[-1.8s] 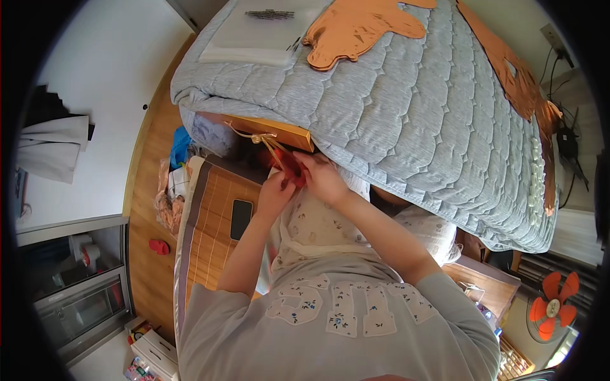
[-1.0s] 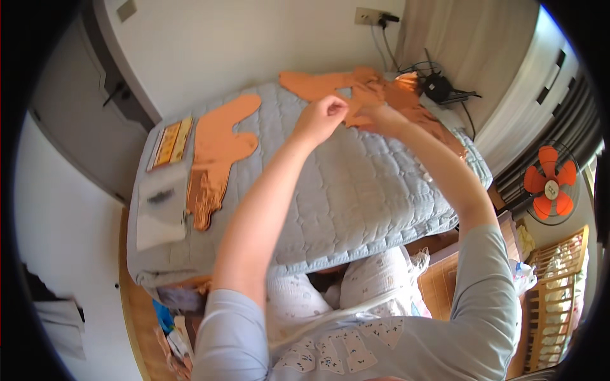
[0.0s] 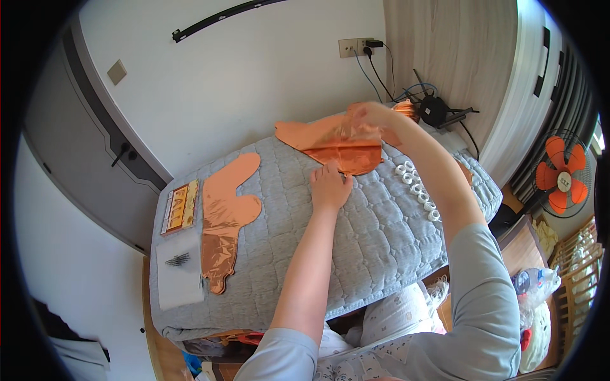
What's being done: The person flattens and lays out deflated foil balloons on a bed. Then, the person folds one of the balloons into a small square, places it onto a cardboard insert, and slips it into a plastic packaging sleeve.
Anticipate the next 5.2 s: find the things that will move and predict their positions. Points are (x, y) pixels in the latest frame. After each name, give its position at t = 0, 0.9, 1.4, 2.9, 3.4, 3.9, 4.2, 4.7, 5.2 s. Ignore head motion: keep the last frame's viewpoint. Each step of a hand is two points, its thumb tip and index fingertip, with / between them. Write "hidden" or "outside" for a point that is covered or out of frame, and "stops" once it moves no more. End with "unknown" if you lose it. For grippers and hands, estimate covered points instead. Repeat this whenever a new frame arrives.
copper foil letter A balloon: (334, 130) (406, 29) (487, 296) (315, 256) (275, 270) (251, 288) stops
copper foil letter F balloon: (225, 211) (225, 211) (225, 211) (225, 211) (225, 211) (225, 211) (227, 209) (229, 202) (272, 128)
left hand: (349, 175)/(336, 165) (344, 177)/(333, 168) (424, 279)/(422, 249) (299, 248)/(287, 217) (224, 256)/(211, 237) (228, 292)/(207, 282) (230, 284)/(213, 276) (230, 278)/(215, 274) (230, 280)/(220, 278)
right hand: (351, 124)/(353, 123) outside (473, 335)/(459, 346) (353, 242)/(341, 212) (320, 257)/(305, 231) (225, 290)/(224, 282) (227, 284)/(228, 279) (223, 262)/(230, 259) (310, 82)/(309, 85)

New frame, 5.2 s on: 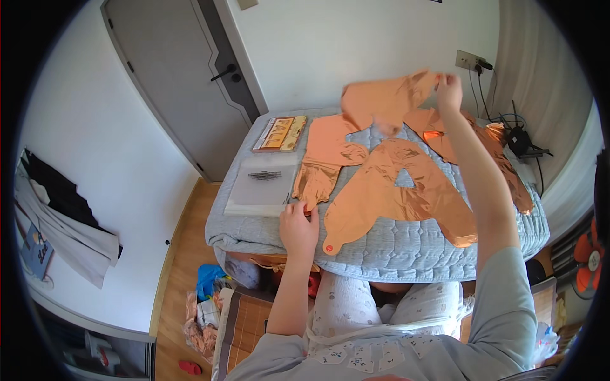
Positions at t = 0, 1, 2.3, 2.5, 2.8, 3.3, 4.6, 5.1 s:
copper foil letter F balloon: (386, 100) (425, 203) (402, 192) (401, 191) (401, 192) (408, 190) (406, 188) (421, 172)
left hand: (315, 209)/(305, 204) (403, 255)/(404, 236) (405, 244)/(396, 217) (405, 246)/(397, 219) (406, 249)/(398, 222) (405, 251)/(399, 224) (405, 251)/(401, 226) (432, 217)/(431, 209)
right hand: (440, 73)/(437, 75) (428, 265)/(424, 257) (406, 180)/(413, 157) (403, 184)/(411, 156) (400, 186)/(409, 156) (432, 134)/(445, 135) (422, 182)/(420, 158) (520, 221)/(521, 209)

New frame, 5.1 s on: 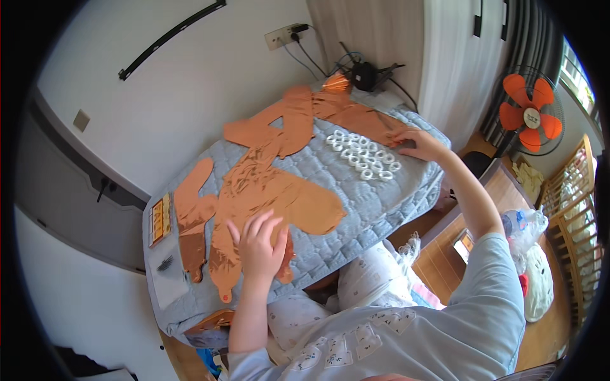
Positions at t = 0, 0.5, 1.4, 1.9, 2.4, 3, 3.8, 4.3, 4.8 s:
copper foil letter L balloon: (362, 119) (357, 117) (355, 113) (353, 111) (350, 111) (350, 110) (353, 103) (372, 21) (396, 63)
left hand: (280, 228)/(277, 221) (368, 149)/(361, 150) (380, 135)/(376, 135) (382, 134)/(378, 129) (380, 134)/(377, 130) (381, 134)/(379, 132) (366, 128)/(352, 121) (367, 117)/(343, 105) (376, 116)/(360, 66)
right hand: (401, 152)/(395, 141) (387, 136)/(386, 133) (389, 129)/(390, 123) (389, 129)/(390, 125) (390, 128)/(389, 124) (390, 130)/(390, 123) (376, 85)/(379, 87) outside outside

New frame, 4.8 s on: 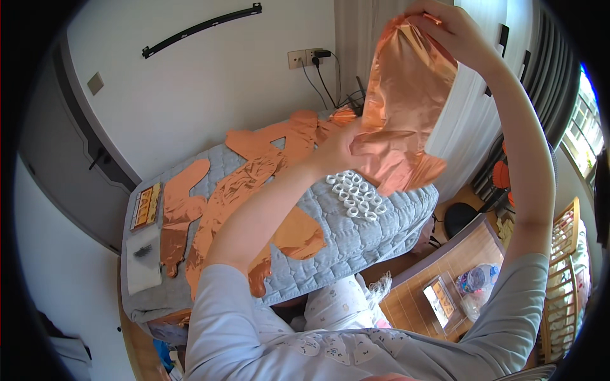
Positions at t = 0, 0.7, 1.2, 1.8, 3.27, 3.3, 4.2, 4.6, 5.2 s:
copper foil letter L balloon: (405, 114) (258, 134) (249, 222) (250, 222) (258, 223) (258, 223) (259, 225) (258, 226) (254, 229)
left hand: (375, 160)/(371, 109) (235, 127)/(238, 123) (225, 204)/(228, 192) (241, 229)/(237, 205) (240, 235)/(229, 203) (241, 236)/(230, 202) (238, 229)/(227, 200) (236, 226)/(224, 198) (231, 221)/(222, 201)
right hand: (414, 22)/(405, 15) (288, 146)/(278, 136) (265, 246)/(256, 239) (265, 287)/(252, 271) (286, 218)/(279, 211) (286, 218)/(279, 211) (287, 214)/(280, 208) (287, 215)/(279, 209) (286, 220)/(279, 217)

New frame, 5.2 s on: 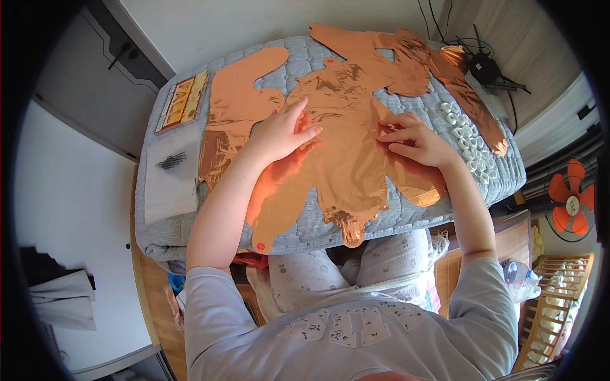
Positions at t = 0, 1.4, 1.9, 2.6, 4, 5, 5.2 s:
copper foil letter A balloon: (295, 176) (295, 176) (295, 176) (306, 168) (321, 145) (329, 155) (321, 157)
copper foil letter L balloon: (347, 148) (347, 150) (346, 147) (349, 143) (348, 157) (339, 167) hidden
left hand: (318, 131)/(303, 102) (322, 143)/(313, 108) (324, 143)/(314, 108) stops
right hand: (395, 148)/(383, 141) (394, 147)/(382, 142) (395, 149)/(383, 141) (397, 138)/(386, 134) (317, 88)/(324, 65) (375, 128)/(365, 128) (352, 143)/(349, 151)

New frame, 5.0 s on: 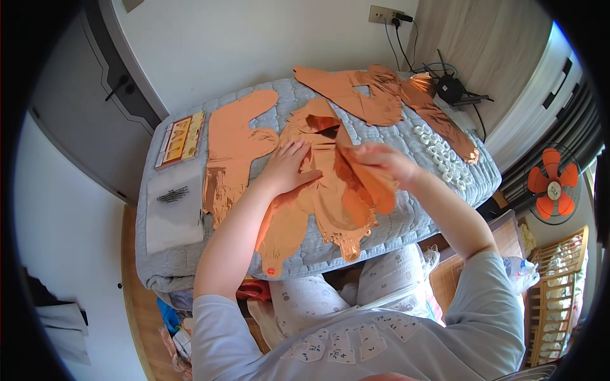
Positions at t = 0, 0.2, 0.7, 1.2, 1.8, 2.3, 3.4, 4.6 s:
copper foil letter A balloon: (326, 181) (319, 184) (320, 183) (317, 184) (315, 187) hidden (308, 184) (306, 200)
right hand: (361, 157)/(352, 158) (342, 173)/(339, 180) (339, 158)/(341, 131) (328, 160)/(333, 132) (324, 162)/(333, 129) unknown

